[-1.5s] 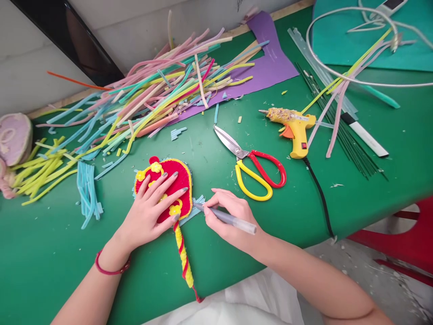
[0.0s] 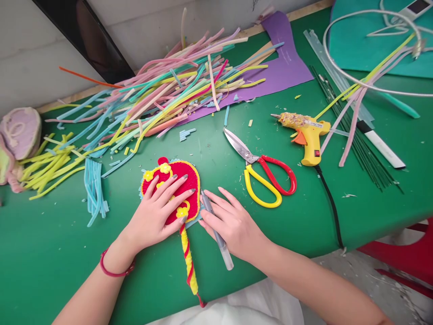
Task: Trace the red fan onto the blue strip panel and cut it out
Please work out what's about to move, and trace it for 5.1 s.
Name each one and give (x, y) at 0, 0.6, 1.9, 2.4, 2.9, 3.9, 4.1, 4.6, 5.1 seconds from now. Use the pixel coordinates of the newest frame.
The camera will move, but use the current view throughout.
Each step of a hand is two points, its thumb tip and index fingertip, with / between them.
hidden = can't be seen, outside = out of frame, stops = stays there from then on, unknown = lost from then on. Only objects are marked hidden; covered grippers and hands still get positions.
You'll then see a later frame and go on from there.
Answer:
gray pen with translucent cap: (216, 230) (221, 232) (234, 227) (233, 226) (230, 228) (235, 223) (234, 222) (229, 221) (227, 226)
right hand: (204, 220)/(200, 219) (208, 220)/(200, 215) (217, 214)/(213, 219) (215, 214)/(211, 220) (215, 214)/(209, 220) (213, 211)/(209, 212) (215, 211)/(208, 211) (212, 210)/(204, 210) (211, 215)/(203, 213)

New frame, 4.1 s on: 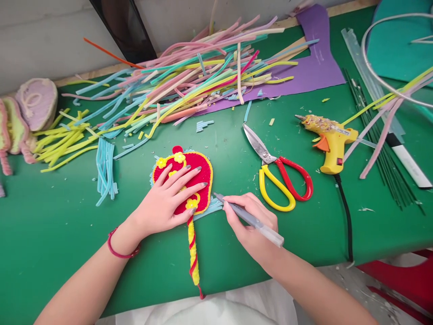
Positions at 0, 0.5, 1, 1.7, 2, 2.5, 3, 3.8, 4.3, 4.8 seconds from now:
gray pen with translucent cap: (250, 219) (244, 218) (241, 223) (244, 228) (244, 233) (239, 237) (254, 227) (238, 236) (216, 235) (215, 232)
right hand: (229, 206)/(222, 205) (227, 205)/(219, 203) (224, 209)/(217, 207) (224, 213)/(218, 215) (223, 216)/(216, 219) (221, 219)/(214, 223) (229, 213)/(225, 222) (213, 222)/(220, 232) (194, 225)/(201, 234) (197, 223)/(203, 232)

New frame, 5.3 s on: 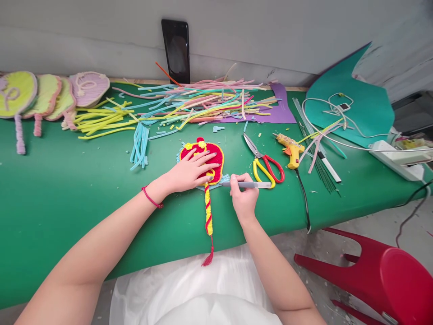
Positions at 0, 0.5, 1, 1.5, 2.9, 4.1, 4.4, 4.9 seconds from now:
gray pen with translucent cap: (245, 184) (244, 183) (249, 183) (220, 185) (216, 191) (212, 193) (207, 196) (212, 194)
right hand: (233, 176)/(234, 186) (232, 175)/(233, 185) (234, 172)/(233, 183) (204, 178)/(203, 188) (204, 180)/(206, 194) (202, 184)/(204, 194) (197, 186)/(200, 197) (203, 184)/(204, 196)

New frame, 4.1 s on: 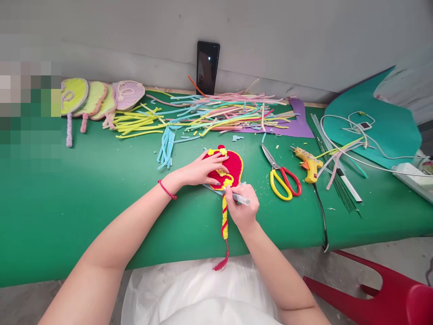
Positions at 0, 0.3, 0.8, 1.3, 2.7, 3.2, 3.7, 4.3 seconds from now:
gray pen with translucent cap: (235, 197) (230, 199) (236, 198) (236, 196) (230, 197) (250, 194) (322, 129) (268, 112)
left hand: (222, 183)/(228, 175) (220, 184)/(227, 175) (221, 184)/(228, 174) (220, 184)/(228, 175) (220, 183)/(227, 174) (220, 183)/(227, 175) (256, 201)/(248, 175) (270, 219)/(263, 191)
right hand: (226, 188)/(228, 197) (221, 189)/(223, 200) (227, 188)/(228, 199) (228, 186)/(228, 198) (221, 188)/(222, 197) (243, 185)/(241, 193) (323, 114)/(291, 132) (247, 113)/(245, 126)

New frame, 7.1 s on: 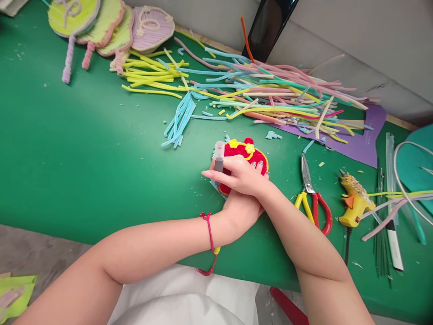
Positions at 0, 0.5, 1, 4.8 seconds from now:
gray pen with translucent cap: (219, 162) (227, 150) (212, 159) (206, 149)
right hand: (202, 176)/(214, 182) (206, 158)/(215, 168) (198, 171)/(218, 176) (194, 152)/(215, 161)

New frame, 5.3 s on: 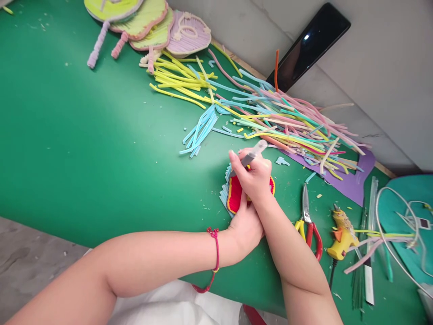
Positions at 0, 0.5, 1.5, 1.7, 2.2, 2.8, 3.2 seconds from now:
gray pen with translucent cap: (249, 158) (272, 155) (272, 158) (293, 165) (332, 206) (290, 205) (285, 202)
left hand: (262, 216)/(276, 200) (264, 218)/(275, 201) (266, 219)/(276, 201) (268, 223)/(276, 201) (279, 236)/(286, 212) (245, 182)/(249, 167) (239, 177)/(244, 166)
right hand: (231, 154)/(241, 173) (255, 146)/(247, 165) (251, 148)/(249, 166) (278, 150)/(265, 157) (334, 194)/(319, 182) (285, 195)/(280, 189) (278, 195)/(277, 188)

